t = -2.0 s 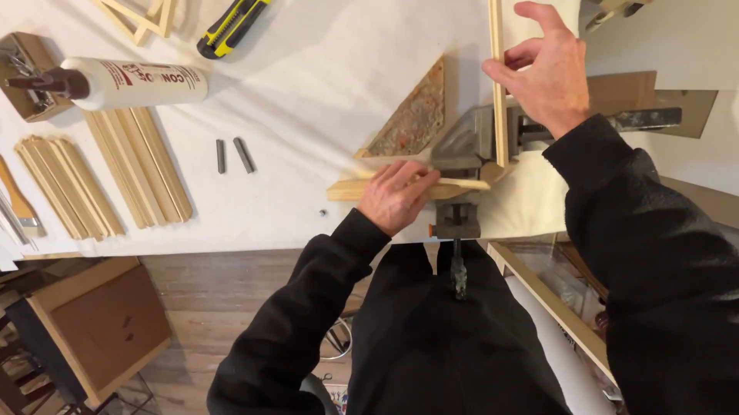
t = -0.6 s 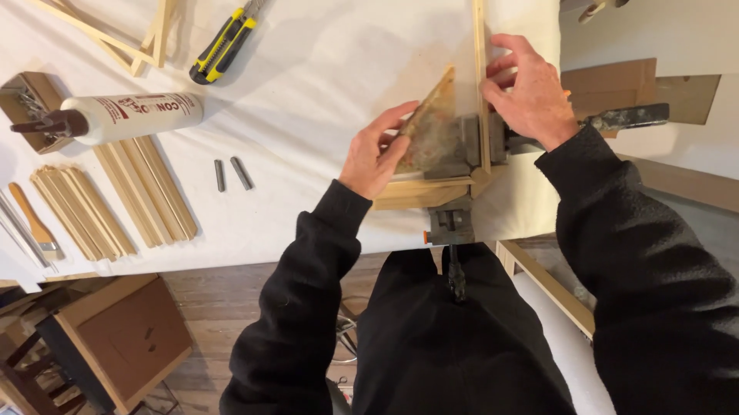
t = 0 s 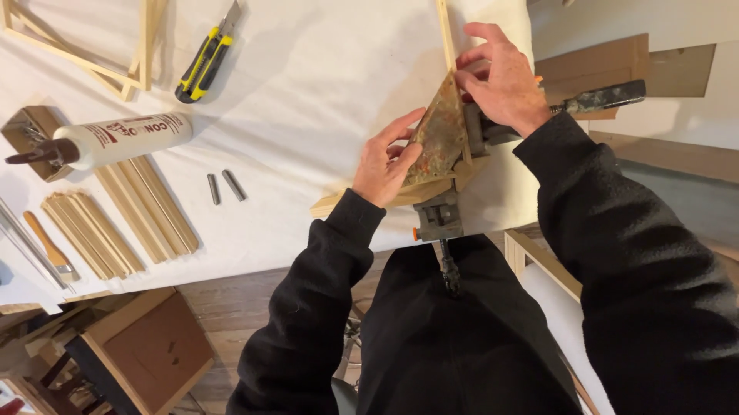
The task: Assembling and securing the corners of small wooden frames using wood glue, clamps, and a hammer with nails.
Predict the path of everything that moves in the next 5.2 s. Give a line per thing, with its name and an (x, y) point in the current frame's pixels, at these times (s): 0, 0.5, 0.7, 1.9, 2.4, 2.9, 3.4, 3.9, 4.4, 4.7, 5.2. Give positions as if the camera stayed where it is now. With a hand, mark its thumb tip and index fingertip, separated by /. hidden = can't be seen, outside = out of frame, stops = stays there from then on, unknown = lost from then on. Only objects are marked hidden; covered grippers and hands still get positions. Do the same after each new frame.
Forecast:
rusty triangular metal plate: (441, 136) (439, 136) (439, 138) (409, 168) (409, 170) (409, 165) (420, 149) (420, 149) (417, 142) stops
long thin wooden strip: (451, 63) (452, 68) (451, 69) (421, 93) stops
short thin wooden strip: (413, 182) (413, 182) (413, 182) (380, 189) (379, 189) (380, 187) (393, 188) (406, 187) (372, 189) (363, 193) (358, 196)
thick mitred wooden block: (411, 194) (411, 194) (411, 194) (392, 199) (391, 200) (392, 197) (397, 198) (422, 195) stops
left hand: (418, 147)/(423, 111) (416, 144)/(421, 110) (417, 146)/(422, 111) (350, 220)/(359, 193) (351, 221)/(360, 194) (351, 220)/(361, 191) (350, 220)/(354, 208) (392, 217)/(411, 201) (396, 210)/(406, 199) (396, 210)/(404, 202) (408, 210)/(403, 204)
right hand: (459, 77)/(468, 31) (459, 77)/(467, 32) (459, 76)/(467, 30) (422, 182)/(393, 146) (422, 186)/(394, 153) (419, 181)/(390, 143) (469, 198)/(466, 184) (430, 297)/(455, 272) (433, 292)/(453, 276) (442, 288)/(443, 275) (432, 292)/(448, 270)

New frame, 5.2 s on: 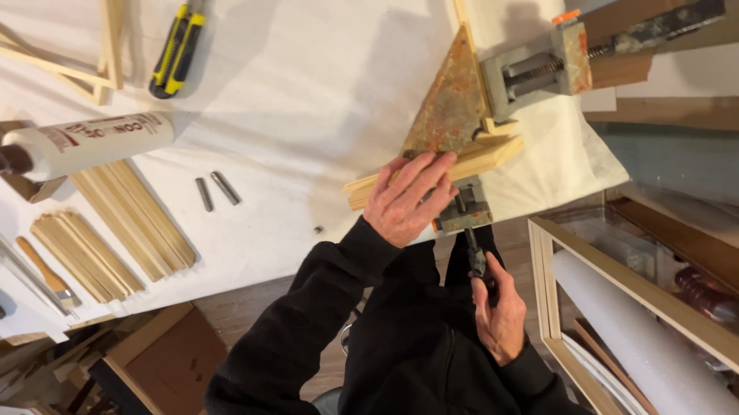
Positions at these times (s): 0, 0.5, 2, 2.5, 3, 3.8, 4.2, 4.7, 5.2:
rusty triangular metal plate: (450, 104) (450, 108) (453, 105) (457, 96) (461, 89) (453, 93) (453, 93) (451, 100) (449, 99)
long thin wooden strip: (468, 32) (468, 32) (468, 32) (477, 1) outside (464, 12) stops
thick mitred wooden block: (457, 165) (457, 166) (399, 185) stops
grey screw clamp with black handle: (465, 218) (465, 220) (463, 244) stops
grey screw clamp with black handle: (573, 56) (573, 56) (573, 56) (573, 56) (573, 56) (565, 68) (567, 68) (556, 77) (552, 77)
left hand: (448, 182)/(442, 174) (451, 185)/(445, 177) (477, 187)/(475, 161) (496, 178)/(492, 122) (492, 169)/(496, 123) (484, 167)/(487, 124) (484, 167)/(489, 124) (483, 174)/(487, 130) (483, 177)/(486, 134)
right hand: (476, 279)/(492, 253) (489, 272)/(478, 260) (532, 213)/(528, 196) outside outside (656, 56)/(656, 26) (656, 49)/(649, 25) (653, 56)/(659, 31) (650, 36)/(657, 59)

